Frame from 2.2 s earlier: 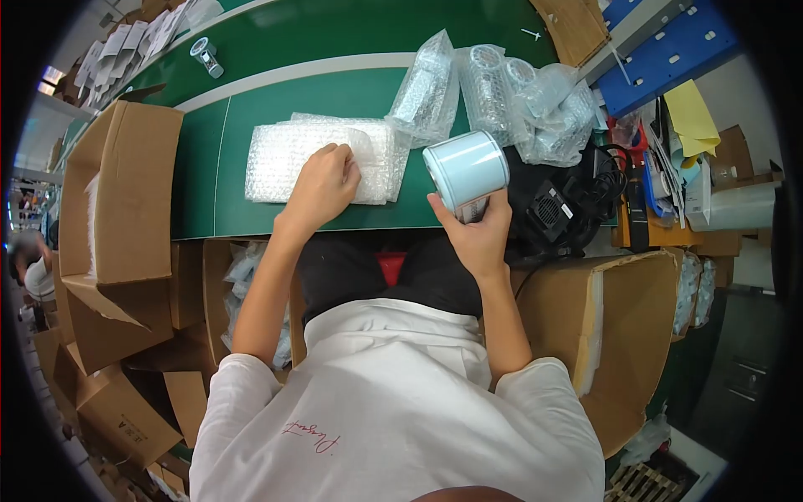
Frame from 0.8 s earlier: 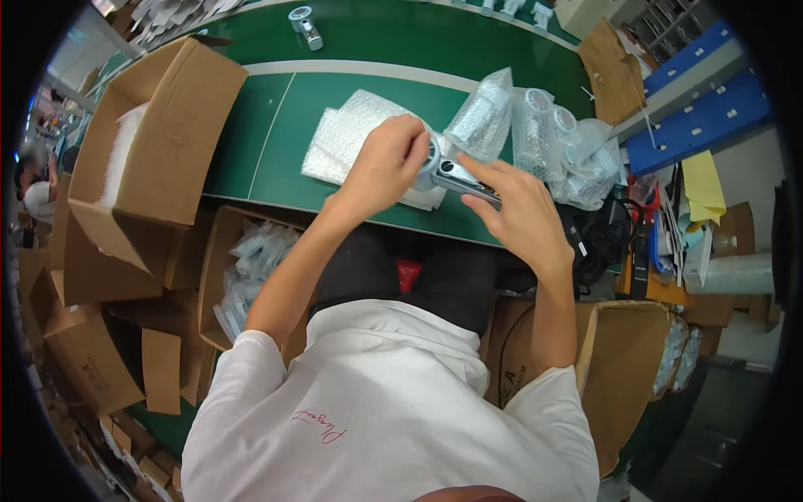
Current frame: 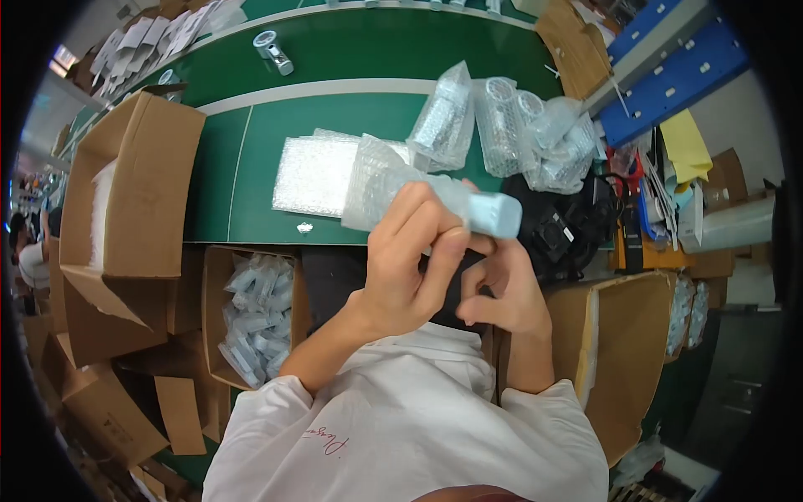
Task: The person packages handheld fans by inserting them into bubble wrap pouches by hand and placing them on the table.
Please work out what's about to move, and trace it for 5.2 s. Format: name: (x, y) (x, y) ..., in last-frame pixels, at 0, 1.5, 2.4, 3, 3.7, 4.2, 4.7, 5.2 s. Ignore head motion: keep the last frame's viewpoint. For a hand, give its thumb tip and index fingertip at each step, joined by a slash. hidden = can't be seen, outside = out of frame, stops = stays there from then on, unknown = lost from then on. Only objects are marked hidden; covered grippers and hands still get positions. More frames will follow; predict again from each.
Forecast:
light blue handheld fan: (462, 207) (392, 98) stops
light blue handheld fan: (272, 51) (307, 43) (439, 158) (443, 230) (496, 204) (465, 193) (427, 171) (394, 178)
bubble wrap pouch: (395, 188) (388, 101) stops
bubble wrap pouch: (316, 176) (316, 176) (316, 176) (322, 179) (328, 166) (301, 179) (292, 181) (288, 182)
left hand: (455, 232)/(454, 243) (339, 57)/(324, 51) (386, 201)/(372, 197) (390, 196)/(375, 192) (264, 158)/(267, 149) (366, 191)/(357, 179) (357, 187)/(352, 179) (351, 182)/(348, 183)
right hand: (473, 278)/(464, 191) (424, 198)/(420, 170) (408, 208)/(429, 168) (463, 224)/(459, 193) (458, 225)/(475, 196) (448, 217)/(473, 186) (415, 222)/(423, 180) (413, 217)/(416, 178)

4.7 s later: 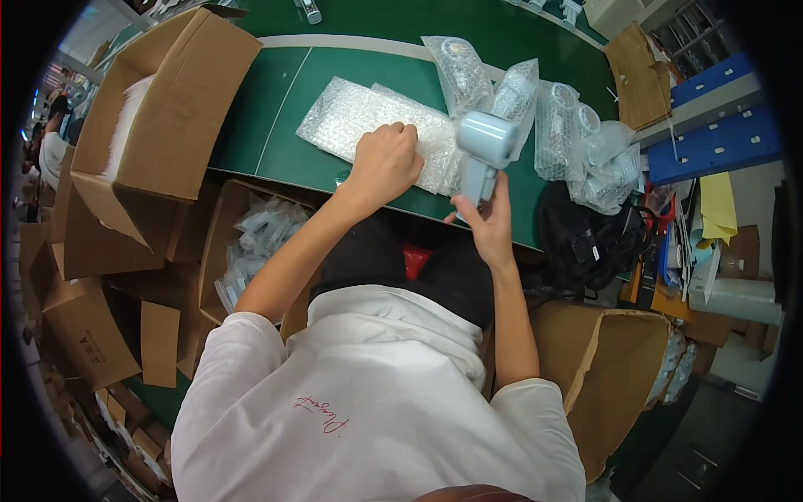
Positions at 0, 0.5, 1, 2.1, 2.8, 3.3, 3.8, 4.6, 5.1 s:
light blue handheld fan: (462, 73) (462, 73) (462, 73) (462, 73) (462, 73) (504, 106) (348, 170) hidden hidden
light blue handheld fan: (483, 153) (447, 151) (465, 142) (608, 202) (631, 213) (647, 204) hidden hidden hidden
bubble wrap pouch: (459, 75) (459, 75) (459, 75) (459, 75) (459, 75) (504, 106) (334, 184) hidden hidden
bubble wrap pouch: (355, 122) (350, 122) (429, 98) (622, 218) (646, 222) (658, 211) hidden hidden hidden
bubble-wrapped fan: (516, 95) (516, 95) (516, 95) (516, 95) (534, 99) (555, 123) (369, 158) hidden hidden
bubble-wrapped fan: (556, 129) (556, 129) (556, 129) (556, 129) (556, 129) (576, 132) (415, 111) hidden hidden
left hand: (408, 150)/(404, 141) (403, 144)/(399, 144) (459, 137)/(457, 138) (479, 97)/(526, 132) (531, 129)/(553, 148) (556, 106)/(608, 118) (350, 85)/outside (254, 257)/(254, 250) (298, 258)/(297, 246)
right hand: (460, 199)/(477, 160) (457, 194)/(470, 156) (476, 173)/(486, 145) (635, 195)/(642, 203) (666, 206)/(668, 216) (683, 199)/(679, 201) (508, 21)/(505, 19) (403, 139)/(394, 103) (566, 171)/(591, 149)

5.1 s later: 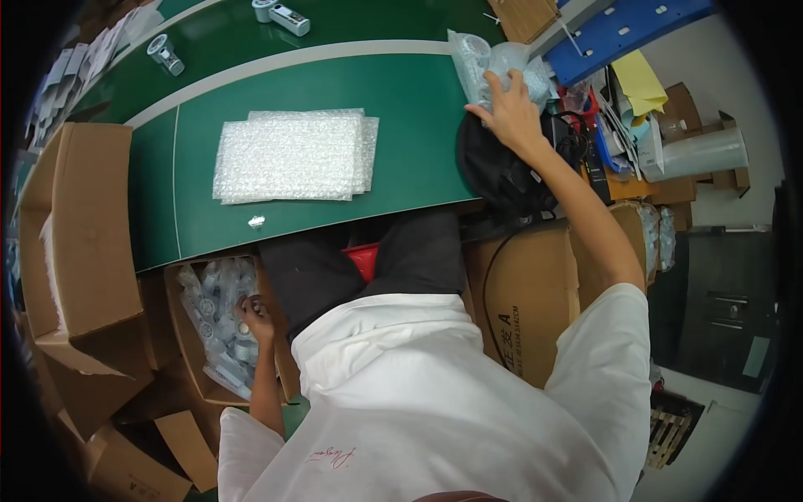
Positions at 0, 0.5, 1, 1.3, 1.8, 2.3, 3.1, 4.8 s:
bubble-wrapped fan: (470, 65) (470, 65) (470, 65) (470, 65) (470, 65) (489, 69) (509, 86) hidden
bunch of bubble-wrapped fans: (521, 75) (517, 77) (533, 63) (513, 64) (473, 125) (458, 127) (462, 139) hidden
left hand: (260, 309)/(254, 298) (281, 318)/(278, 310) (289, 263)/(285, 253) (496, 139)/(493, 66) (488, 90)/(476, 80) (473, 64)/(466, 60) (522, 97)/(514, 53) (240, 327)/(236, 324)
right hand: (470, 110)/(488, 79) (488, 96)/(492, 89) (541, 26)/(552, 27) outside (458, 60)/(461, 71) (482, 102)/(491, 87) (518, 70)/(513, 48) unknown

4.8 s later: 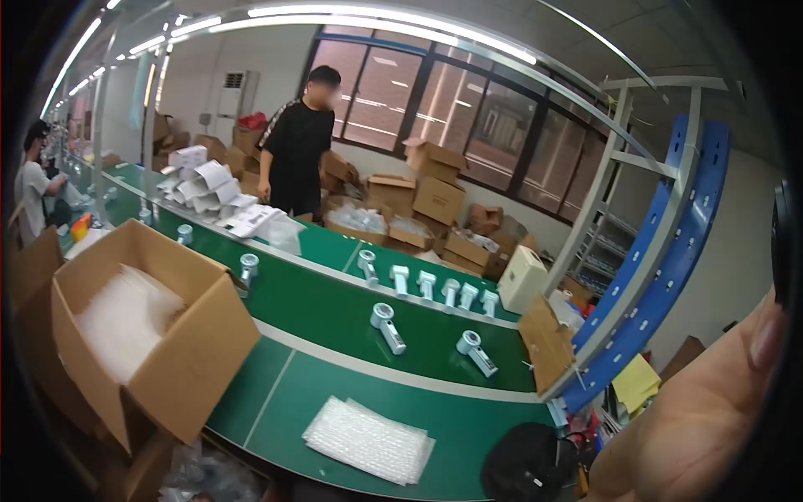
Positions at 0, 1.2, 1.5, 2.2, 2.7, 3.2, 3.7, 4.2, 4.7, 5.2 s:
light blue handheld fan: (476, 353) (496, 353) (498, 362) (470, 467) (453, 460) (465, 456) (467, 455) (455, 446) (440, 449) (493, 430)
bubble wrap pouch: (366, 441) (366, 441) (364, 437) (361, 437) (358, 436) (365, 419) (368, 435) (365, 435) (394, 426) (479, 390)
left hand: outside/(210, 501) (408, 460)/(408, 455) (402, 465)/(395, 462) (395, 455)/(393, 451) (397, 453)/(395, 451) (322, 405)/(320, 389) (417, 451)/(410, 440) (402, 445)/(396, 447) (433, 428)/(431, 430) (488, 438)/(492, 437)
right hand: (672, 291)/(687, 209) (495, 375)/(508, 360) (501, 379)/(511, 365) (481, 470)/(492, 449) (461, 476)/(470, 454) (467, 472)/(478, 451) (468, 472)/(479, 453) (455, 471)/(465, 452) (452, 460)/(452, 434) (516, 441)/(508, 437)

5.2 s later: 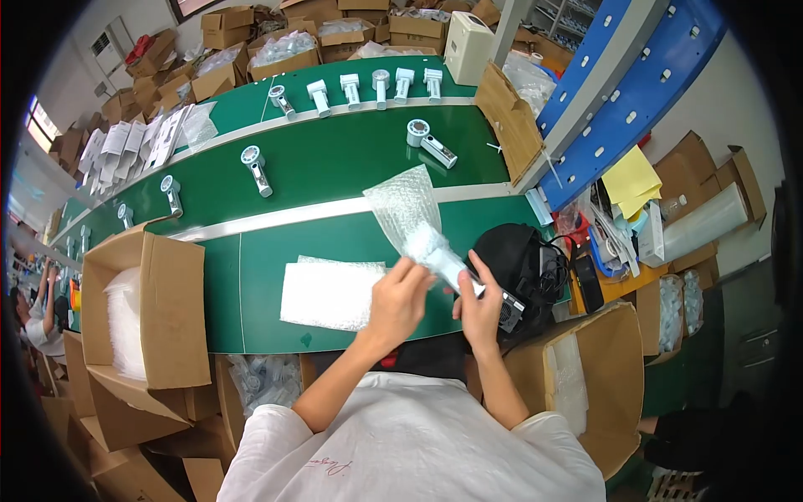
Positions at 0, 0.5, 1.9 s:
light blue handheld fan: (442, 260) (442, 276) (478, 240)
bubble wrap pouch: (409, 216) (439, 283) (479, 243)
left hand: (426, 280)/(428, 281) (434, 257)/(431, 261) (369, 304)/(362, 308)
right hand: (468, 276)/(463, 264) (463, 271)/(472, 265) (467, 165)/(466, 147)

